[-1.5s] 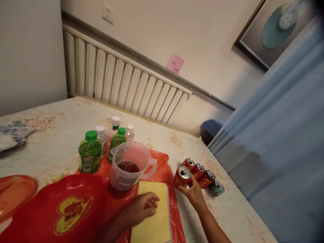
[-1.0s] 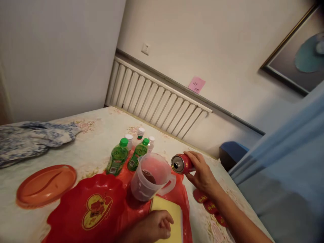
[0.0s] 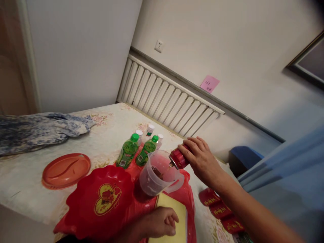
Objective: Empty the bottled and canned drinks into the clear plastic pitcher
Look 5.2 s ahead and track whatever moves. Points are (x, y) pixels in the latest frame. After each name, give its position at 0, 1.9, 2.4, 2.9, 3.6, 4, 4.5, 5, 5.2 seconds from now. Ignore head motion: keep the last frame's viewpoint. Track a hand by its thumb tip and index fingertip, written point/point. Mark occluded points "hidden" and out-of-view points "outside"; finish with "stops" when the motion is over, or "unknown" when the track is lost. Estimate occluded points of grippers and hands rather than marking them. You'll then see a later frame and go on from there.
red drink can: (180, 157) hidden (165, 150) stops
red drink can: (209, 196) (209, 196) (209, 196) (208, 194) (207, 200) (206, 198) (198, 171) (186, 162) (184, 162)

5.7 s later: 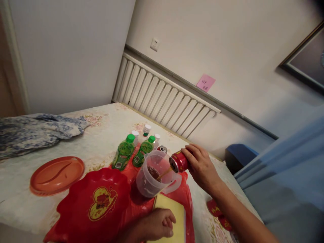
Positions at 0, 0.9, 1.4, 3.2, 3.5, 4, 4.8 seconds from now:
red drink can: (214, 207) (214, 207) (214, 207) (214, 207) (214, 207) (210, 202) (206, 183)
left hand: (170, 237)/(175, 225) (170, 238)/(175, 225) (170, 237)/(175, 224) (168, 230)/(174, 221) stops
right hand: (189, 159)/(180, 150) (185, 159)/(174, 152) (183, 159)/(174, 151) (179, 181)/(180, 173) (221, 204)/(217, 185) (213, 203)/(211, 190) (200, 189)/(203, 178)

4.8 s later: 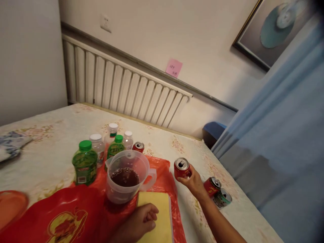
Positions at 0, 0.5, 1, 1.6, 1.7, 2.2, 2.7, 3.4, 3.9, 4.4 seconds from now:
red drink can: (182, 169) (159, 155) (155, 155) (152, 156) (152, 156) (151, 156) (151, 157) stops
right hand: (178, 176)/(181, 164) (164, 160)/(156, 145) (160, 154)/(149, 146) (155, 152)/(146, 146) (154, 152)/(145, 147) stops

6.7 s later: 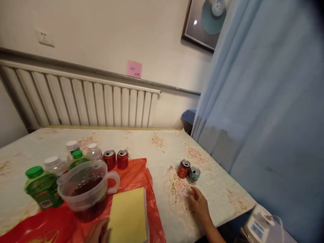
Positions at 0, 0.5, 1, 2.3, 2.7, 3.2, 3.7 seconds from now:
teal drink can: (193, 175) (195, 175) (192, 182) (101, 166) (99, 167) (98, 168) (97, 169)
right hand: (190, 194)/(190, 187) (193, 180)/(197, 170) (189, 184)/(192, 176) (109, 163)/(96, 158) (104, 163)/(93, 161) (100, 166)/(90, 163) (99, 166)/(89, 165)

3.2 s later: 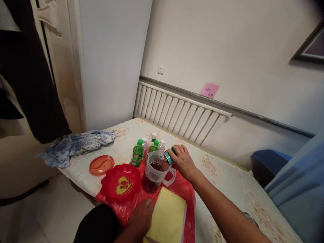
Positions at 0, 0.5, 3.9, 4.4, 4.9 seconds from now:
red drink can: (250, 219) (250, 219) (250, 219) (245, 219) (225, 206)
teal drink can: (170, 157) (170, 157) (170, 164) stops
right hand: (172, 156)/(168, 150) (172, 156)/(167, 151) (240, 231)/(239, 227) (241, 225)/(245, 215) (219, 211)/(223, 202)

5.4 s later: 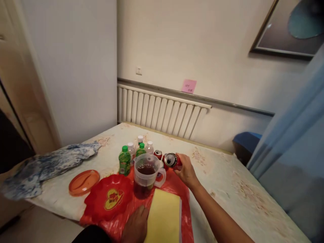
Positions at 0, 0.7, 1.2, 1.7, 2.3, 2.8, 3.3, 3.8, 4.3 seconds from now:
red drink can: (173, 161) (159, 156) (158, 156) (157, 156) (157, 157) (157, 158) (167, 155) (172, 170) (169, 171)
right hand: (178, 168)/(175, 155) (164, 154)/(158, 149) (163, 155)/(156, 150) (161, 155)/(155, 150) (161, 156)/(155, 151) (161, 155)/(156, 151) (169, 163)/(167, 150) (170, 175)/(172, 167) (172, 179)/(174, 170)

